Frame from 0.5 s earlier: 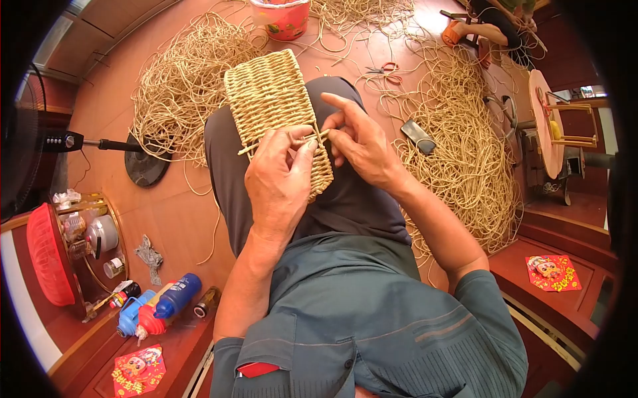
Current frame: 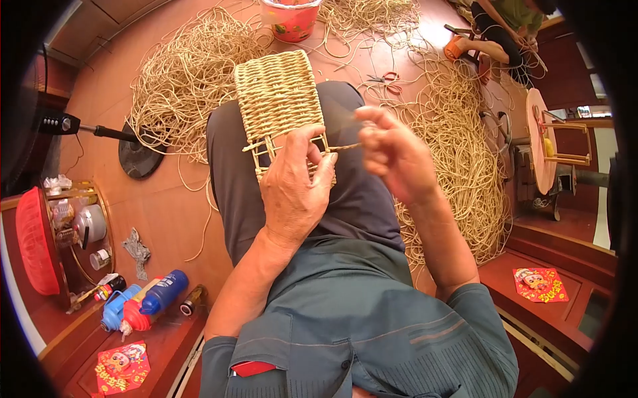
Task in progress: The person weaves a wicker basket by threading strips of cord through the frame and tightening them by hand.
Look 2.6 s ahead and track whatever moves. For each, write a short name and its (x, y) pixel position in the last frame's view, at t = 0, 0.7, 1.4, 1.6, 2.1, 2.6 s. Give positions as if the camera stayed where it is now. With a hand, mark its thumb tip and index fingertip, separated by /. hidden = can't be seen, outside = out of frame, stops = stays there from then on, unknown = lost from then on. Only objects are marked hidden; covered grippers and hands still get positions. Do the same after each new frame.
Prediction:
short strip of weaving cord: (344, 147) (307, 144) (334, 112) (335, 116) stops
left hand: (329, 155)/(320, 131) (301, 146)/(295, 144) (302, 146)/(307, 122) (300, 155)/(308, 119) (307, 154)/(296, 111) (299, 154)/(291, 107)
right hand: (377, 136)/(357, 113) (335, 161)/(322, 142) (316, 178)/(317, 151) (314, 178)/(315, 150) (314, 173)/(314, 152) (317, 170)/(313, 158)

